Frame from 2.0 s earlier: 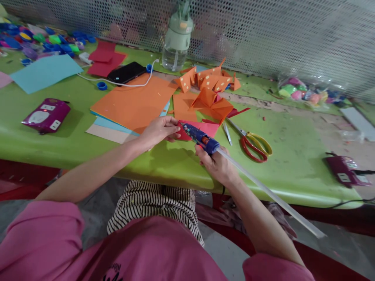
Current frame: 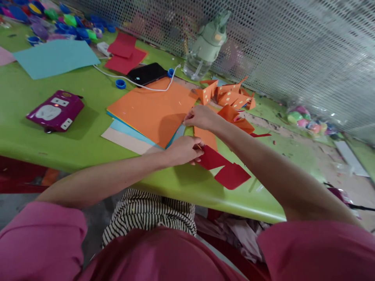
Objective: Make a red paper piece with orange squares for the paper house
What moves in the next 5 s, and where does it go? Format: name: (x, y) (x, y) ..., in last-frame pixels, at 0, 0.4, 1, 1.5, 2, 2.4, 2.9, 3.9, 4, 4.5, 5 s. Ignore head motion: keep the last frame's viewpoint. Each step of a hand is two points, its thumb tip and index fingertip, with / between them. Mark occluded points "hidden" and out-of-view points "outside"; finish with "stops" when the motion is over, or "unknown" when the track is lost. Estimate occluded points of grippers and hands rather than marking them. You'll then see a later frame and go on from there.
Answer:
notched red paper piece: (224, 167) (219, 157) (212, 156) (209, 157) (209, 156) (217, 152) (218, 159) (218, 164) stops
left hand: (201, 152)/(204, 151) (201, 147)/(203, 146) (201, 148)/(205, 146) (202, 148)/(206, 147) (203, 149)/(205, 148) (204, 145)/(202, 143) (203, 149)/(202, 149) (201, 152)/(199, 153) stops
right hand: (184, 123)/(184, 124) (201, 118)/(203, 118) (213, 151)/(209, 151) (210, 146)/(211, 143) (209, 144)/(210, 139) (231, 139)/(230, 134) (195, 123)/(193, 123) (189, 123)/(188, 123) (189, 123)/(188, 124) (197, 122)/(188, 121) (190, 120)/(188, 120)

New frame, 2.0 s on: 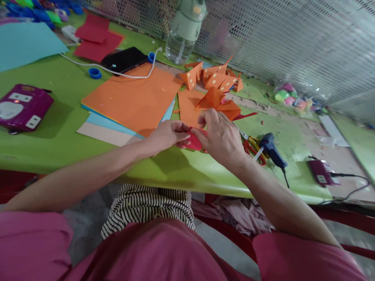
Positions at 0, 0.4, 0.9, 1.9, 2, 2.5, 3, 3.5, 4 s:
notched red paper piece: (196, 140) (204, 136) (205, 142) (206, 148) (207, 148) (207, 148) (206, 148) (207, 146) hidden
small orange paper square: (176, 112) hidden hidden hidden hidden hidden (175, 106) (194, 104) (236, 163)
left hand: (190, 134)/(192, 133) (191, 130)/(188, 128) (190, 135)/(189, 134) (189, 138)/(187, 139) stops
right hand: (195, 128)/(195, 123) (217, 121)/(216, 116) (181, 109)/(179, 110) (175, 110)/(174, 110) (175, 110)/(175, 111) (183, 107)/(175, 108) (176, 106)/(175, 107) (192, 104)/(197, 104) (232, 162)/(233, 163)

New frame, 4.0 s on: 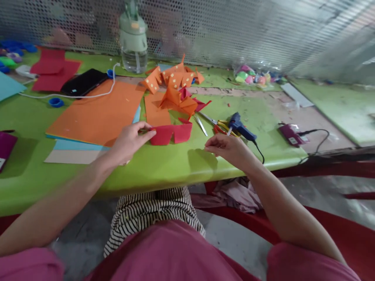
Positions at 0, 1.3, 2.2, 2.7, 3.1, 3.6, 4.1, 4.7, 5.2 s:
notched red paper piece: hidden (176, 125) (182, 136) stops
blue hot glue gun: (239, 126) (239, 126) (264, 126) (200, 154) (196, 150) (194, 150) stops
right hand: (203, 148)/(205, 148) (161, 128)/(163, 135) (242, 139)/(234, 139) (191, 159)/(194, 158) (186, 156)/(189, 158) (185, 155)/(190, 159) stops

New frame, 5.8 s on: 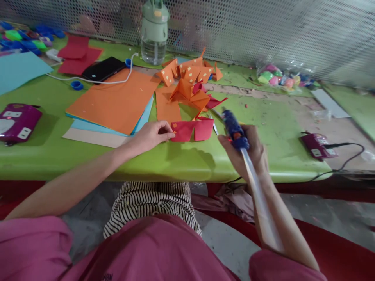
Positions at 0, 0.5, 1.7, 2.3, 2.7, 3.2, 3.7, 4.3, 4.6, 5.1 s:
notched red paper piece: (192, 130) (193, 130) (186, 128) (189, 130) (184, 126) (187, 124) (187, 123) (189, 133) (185, 126) (184, 126)
blue hot glue gun: (234, 131) (242, 124) (245, 128) (245, 128) (245, 128) (245, 128) (245, 128) (245, 128) (242, 125) (262, 119)
small orange paper square: (175, 126) (175, 126) hidden (174, 123) (172, 121) (172, 118) (170, 117) (171, 124) (168, 119) (168, 118)
small orange paper square: hidden hidden hidden (176, 132) hidden hidden hidden (172, 132) (171, 128) (170, 126)
left hand: (174, 135)/(170, 135) (174, 136)/(171, 136) (173, 137)/(171, 135) (172, 133)/(169, 124) (170, 131)/(171, 125) (170, 128)/(171, 117) (168, 128)/(169, 116) (170, 133)/(171, 129) (170, 130)/(171, 125) (169, 131)/(171, 122)
right hand: (218, 137)/(229, 133) (234, 125)/(235, 125) (182, 131)/(181, 135) (193, 130)/(197, 126) (178, 133)/(176, 126) (174, 141)/(173, 127) (174, 141)/(173, 125) (212, 110)/(212, 115) (234, 131)/(236, 121) (249, 127)/(258, 114)

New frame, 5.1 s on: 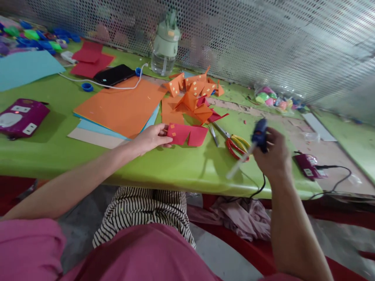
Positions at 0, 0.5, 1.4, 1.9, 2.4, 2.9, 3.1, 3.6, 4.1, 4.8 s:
notched red paper piece: (187, 135) (188, 133) (188, 134) (188, 133) (190, 138) (194, 144) (196, 150) (193, 146) stops
blue hot glue gun: (260, 136) (240, 142) (200, 155) (201, 156) (245, 137) (244, 140) (243, 141) stops
small orange paper square: (172, 126) (173, 125) (175, 126) (175, 126) (175, 129) (181, 137) (183, 141) (182, 138) stops
small orange paper square: (173, 134) (174, 133) (176, 134) (175, 134) (176, 137) (180, 145) stops
left hand: (172, 139)/(175, 130) (173, 139)/(175, 129) (173, 139)/(176, 129) (174, 139)/(176, 128) (173, 141)/(176, 132) (176, 147)/(181, 141) (175, 148)/(177, 148) stops

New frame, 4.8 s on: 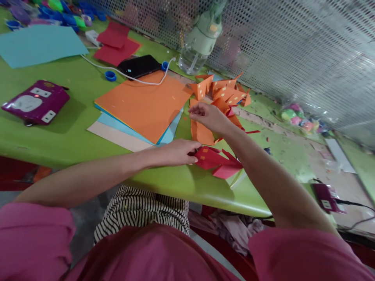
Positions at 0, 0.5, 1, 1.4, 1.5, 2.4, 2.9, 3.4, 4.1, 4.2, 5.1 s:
notched red paper piece: (217, 162) (212, 146) (214, 146) (212, 146) (212, 146) (216, 146) (206, 137) (192, 151) (186, 149) stops
blue hot glue gun: (267, 151) (267, 151) (267, 151) (267, 151) (267, 151) (267, 151) (267, 151) (267, 151) (276, 163) (305, 166) (238, 174)
small orange paper square: (205, 150) (200, 135) (203, 136) (203, 138) (203, 138) (205, 134) (194, 123) hidden hidden hidden hidden
small orange paper square: (203, 158) (200, 144) (202, 145) (202, 146) (202, 147) (203, 142) (194, 133) (173, 153) (171, 153) stops
small orange paper square: (190, 111) (221, 148) (207, 156) (203, 155) (203, 155) (202, 150) (195, 141) (177, 160) (175, 159) stops
left hand: (196, 160)/(199, 159) (197, 149)/(202, 142) (198, 150)/(202, 140) (200, 152)/(202, 142) (200, 152)/(202, 142) (200, 146)/(201, 135) (193, 139)/(193, 126) (196, 140)/(192, 135) (192, 141)/(192, 142) (191, 141)/(192, 143) (189, 143)/(193, 145)
right hand: (190, 116)/(190, 114) (223, 146)/(222, 144) (208, 155)/(219, 156) (208, 154)/(212, 156) (208, 154)/(211, 156) (214, 161)/(213, 166) (227, 142)/(228, 133) (213, 147)/(213, 138) (263, 168)/(276, 159) (279, 166)/(286, 158) (225, 179)/(216, 173)

